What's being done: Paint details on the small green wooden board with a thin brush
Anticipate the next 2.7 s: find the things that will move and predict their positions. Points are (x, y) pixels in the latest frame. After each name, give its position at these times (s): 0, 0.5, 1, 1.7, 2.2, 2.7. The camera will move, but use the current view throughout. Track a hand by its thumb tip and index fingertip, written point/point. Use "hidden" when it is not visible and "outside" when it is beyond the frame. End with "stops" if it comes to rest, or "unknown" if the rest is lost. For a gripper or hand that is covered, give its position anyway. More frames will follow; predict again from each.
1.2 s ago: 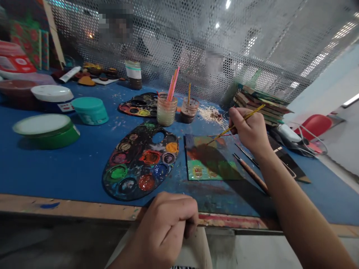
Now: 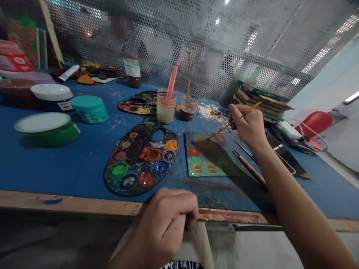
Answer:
thin yellow paintbrush: (234, 121) (230, 123) (241, 119) (235, 122) (244, 120) (241, 121)
right hand: (228, 103)/(231, 124) (224, 106)/(227, 126) (236, 100)/(235, 122) (229, 103)/(231, 124) (235, 100)/(237, 122) (235, 101)/(237, 123)

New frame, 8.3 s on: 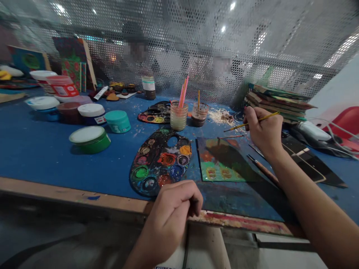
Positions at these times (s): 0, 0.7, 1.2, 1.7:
left hand: (189, 200)/(197, 216) (198, 210)/(204, 201) (201, 206)/(204, 211) (203, 205)/(195, 229)

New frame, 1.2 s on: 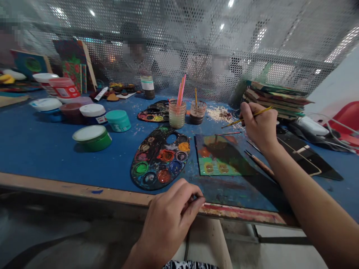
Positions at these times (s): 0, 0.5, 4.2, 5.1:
thin yellow paintbrush: (247, 118) (248, 118) (197, 91) (204, 93)
left hand: (198, 198)/(200, 203) (198, 196)/(192, 218) unknown
right hand: (241, 103)/(244, 120) (242, 102)/(245, 120) (191, 87)/(203, 92) (199, 87)/(210, 95)

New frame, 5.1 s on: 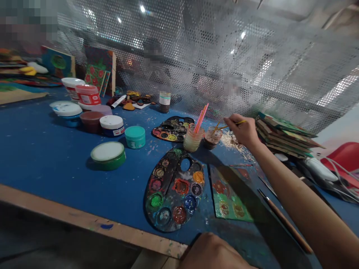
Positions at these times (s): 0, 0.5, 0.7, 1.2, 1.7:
thin yellow paintbrush: (229, 126) (276, 149) (284, 157) (290, 158) (289, 160)
right hand: (226, 120)/(234, 128) (293, 140)/(280, 146) (283, 156)/(284, 155) (298, 149)/(292, 157) (300, 148)/(294, 160)

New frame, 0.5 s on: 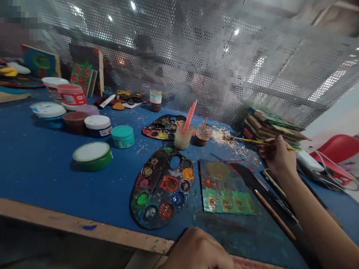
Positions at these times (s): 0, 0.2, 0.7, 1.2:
thin yellow paintbrush: (263, 143) (270, 151) (276, 152) (275, 154)
right hand: (277, 134)/(266, 141) (269, 150)/(270, 150) (283, 143)/(278, 151) (285, 142)/(279, 153)

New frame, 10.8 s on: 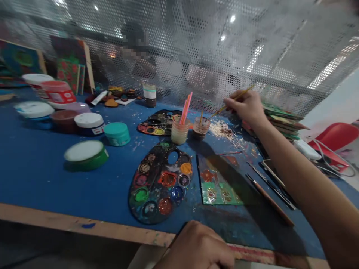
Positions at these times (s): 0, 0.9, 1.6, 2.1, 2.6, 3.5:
thin yellow paintbrush: (228, 105) (210, 109) (208, 111) (211, 111) (240, 114) (267, 137)
right hand: (224, 103)/(228, 105) (206, 106)/(209, 111) (205, 109)/(207, 114) (205, 109)/(207, 114) (234, 113)/(234, 117) (267, 140)/(261, 134)

